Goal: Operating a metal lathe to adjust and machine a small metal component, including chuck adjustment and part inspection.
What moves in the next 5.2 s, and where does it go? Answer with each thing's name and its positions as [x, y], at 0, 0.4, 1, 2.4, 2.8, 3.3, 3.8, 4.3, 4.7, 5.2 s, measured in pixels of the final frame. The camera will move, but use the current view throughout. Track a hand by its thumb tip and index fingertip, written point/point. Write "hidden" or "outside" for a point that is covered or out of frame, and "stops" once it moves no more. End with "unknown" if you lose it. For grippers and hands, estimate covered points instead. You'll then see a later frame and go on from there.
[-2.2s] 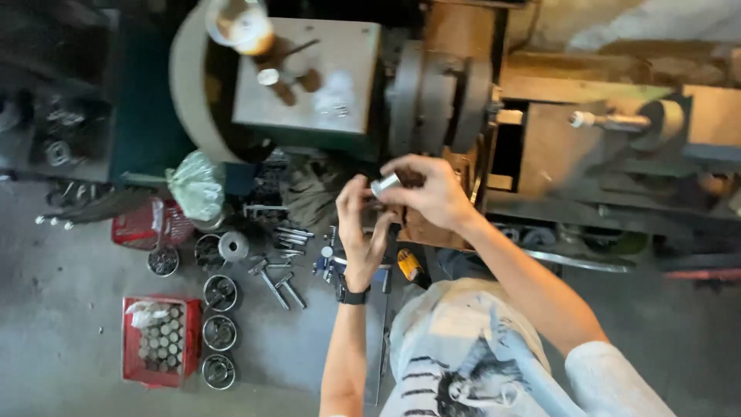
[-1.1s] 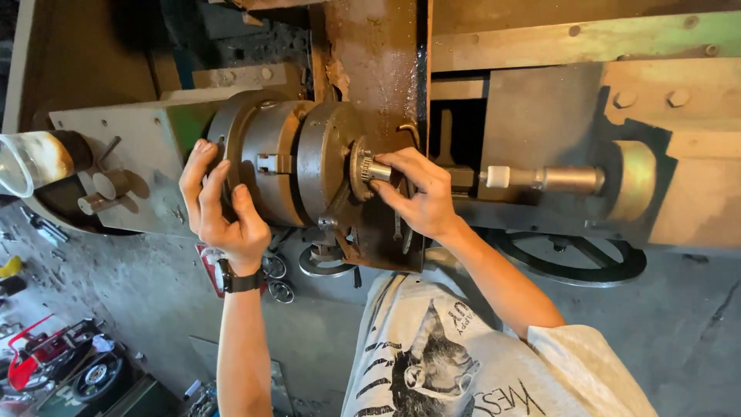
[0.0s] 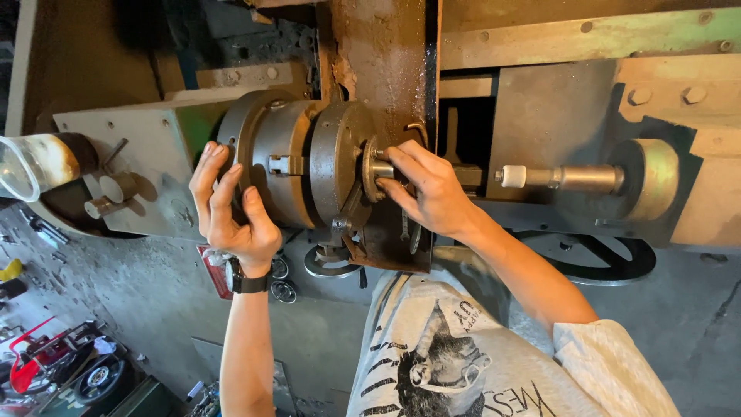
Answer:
steel cylindrical pin: [383, 169] [384, 170] [384, 170] hidden hidden hidden hidden hidden hidden [214, 282]
metal spoon: [417, 236] [417, 236] [417, 236] [393, 254] [355, 279] [363, 247] [357, 219] [427, 200] [427, 212] [427, 212]
round lathe chuck with fixture: [299, 162] [301, 165] [301, 165] [299, 183] [310, 136] [323, 110] [319, 111] [316, 109] [308, 129] [295, 194]
left hand: [246, 182]/[239, 163] [247, 184]/[244, 165] [252, 183]/[250, 166] [250, 208]/[216, 219] [390, 184]/[402, 159] [392, 163]/[396, 141] [423, 167]/[389, 153] [428, 143]/[402, 133] [430, 147]/[398, 137] [223, 278]/[197, 268]
right hand: [379, 176]/[380, 154] [430, 85]/[391, 73] [380, 75]/[327, 100] [400, 290]/[398, 297] [362, 311]/[337, 307] [350, 280]/[348, 296] [338, 264]/[332, 241] [421, 255]/[431, 235] [410, 216]/[411, 186] [312, 253]/[313, 240]

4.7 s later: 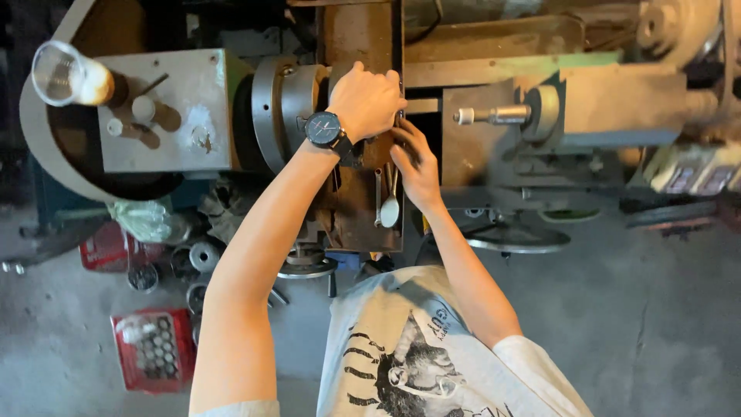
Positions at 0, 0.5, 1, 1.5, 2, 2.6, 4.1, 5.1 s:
steel cylindrical pin: hidden [265, 120] [161, 159] [172, 151] stops
needle roller bearing cage: hidden [359, 76] [185, 127] stops
small steel wrench: [379, 196] [379, 196] [379, 196] [378, 195] [366, 195] [378, 158] [378, 140] [376, 182]
left hand: [406, 101]/[383, 94] [269, 125]/[252, 110] [171, 160]/[148, 151] [196, 189]/[154, 182] [277, 192]/[265, 179] [359, 162]/[358, 149] [359, 114]/[351, 99] [356, 112]/[349, 98]
right hand: [394, 148]/[393, 130] [348, 92]/[356, 69] [191, 154]/[160, 126] [380, 190]/[387, 186] [364, 191]/[368, 195] [377, 181]/[379, 151] [374, 158]/[368, 140] [375, 131]/[386, 97]

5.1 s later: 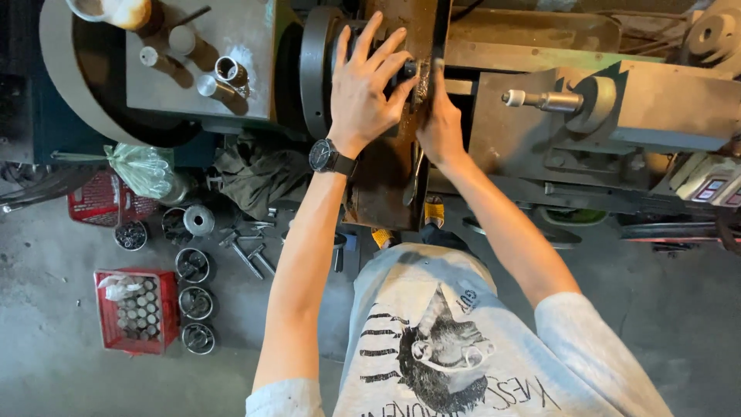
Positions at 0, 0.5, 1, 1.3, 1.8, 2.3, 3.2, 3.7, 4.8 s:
steel connecting rod: hidden hidden hidden hidden [406, 177] [315, 281] [221, 204] [245, 177] [169, 181]
small steel wrench: [408, 157] [404, 176] stops
dark olive rag: [262, 174] [262, 174] [262, 174] [262, 174] [262, 174] [262, 174] [242, 160] [277, 181] [250, 160]
left hand: [415, 73]/[409, 57] [416, 75]/[411, 60] [415, 77]/[409, 60] [413, 79]/[408, 61] [411, 183]/[399, 169] [321, 285]/[333, 286] [223, 211]/[231, 200] [243, 192]/[240, 175] [187, 189]/[188, 181]
right hand: [418, 101]/[440, 64] [440, 100]/[432, 96] [426, 60]/[425, 61] [419, 91]/[422, 89] [459, 136]/[427, 140] [273, 179]/[260, 158] [245, 184]/[214, 163] [236, 170]/[245, 153] [211, 174]/[199, 163]

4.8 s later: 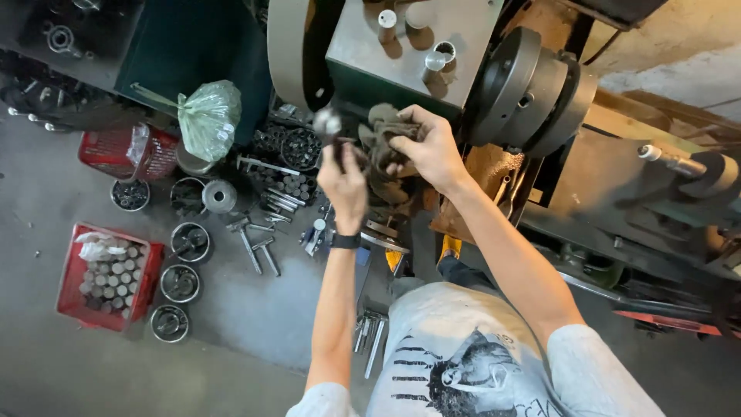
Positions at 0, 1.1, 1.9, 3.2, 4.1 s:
steel cylindrical pin: [434, 64] [507, 97] [632, 253] [603, 260] [584, 258]
needle roller bearing cage: [445, 53] [445, 53] [504, 79] [597, 254] [583, 253]
steel connecting rod: [332, 137] [376, 178] [480, 76] [569, 245] [577, 254]
dark olive rag: [388, 141] [399, 158] stops
left hand: [345, 150]/[349, 142] [371, 178]/[372, 173] [519, 71]/[517, 70] [561, 246]/[564, 218] [570, 256]/[573, 227]
right hand: [390, 141]/[387, 127] [508, 105]/[510, 87] [628, 260]/[649, 242] [598, 265]/[608, 246] [580, 261]/[590, 246]

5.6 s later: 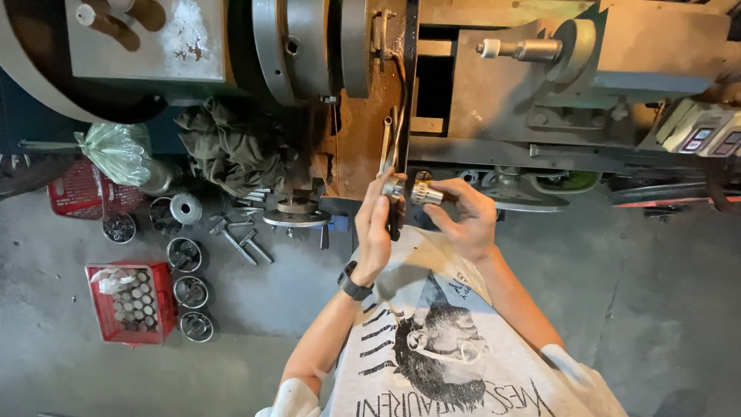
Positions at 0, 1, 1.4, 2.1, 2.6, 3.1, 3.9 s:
steel cylindrical pin: [433, 196] [414, 194] [443, 182] [452, 209] [443, 182] hidden hidden
needle roller bearing cage: [420, 192] [401, 193] hidden hidden hidden hidden hidden
steel connecting rod: [395, 203] [398, 199] [425, 184] [432, 214] [424, 188] [407, 210] [423, 214]
left hand: [377, 195]/[387, 169] [394, 204]/[391, 173] [424, 190]/[422, 166] [436, 213]/[436, 193] [426, 191]/[424, 176] [428, 182]/[404, 143] [449, 213]/[408, 145]
right hand: [425, 206]/[433, 183] [408, 199]/[409, 183] [468, 173]/[449, 166] [474, 194]/[439, 202] [460, 162]/[439, 168] [414, 213]/[418, 244] [433, 197]/[433, 224]

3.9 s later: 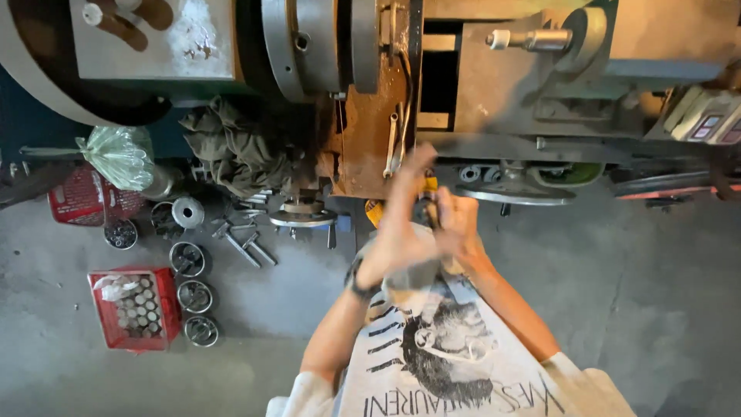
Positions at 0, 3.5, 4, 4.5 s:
steel connecting rod: [433, 213] hidden hidden [449, 155]
left hand: [464, 210]/[421, 143] [362, 205]/[333, 132] [395, 256]/[380, 150] [410, 222]/[378, 146]

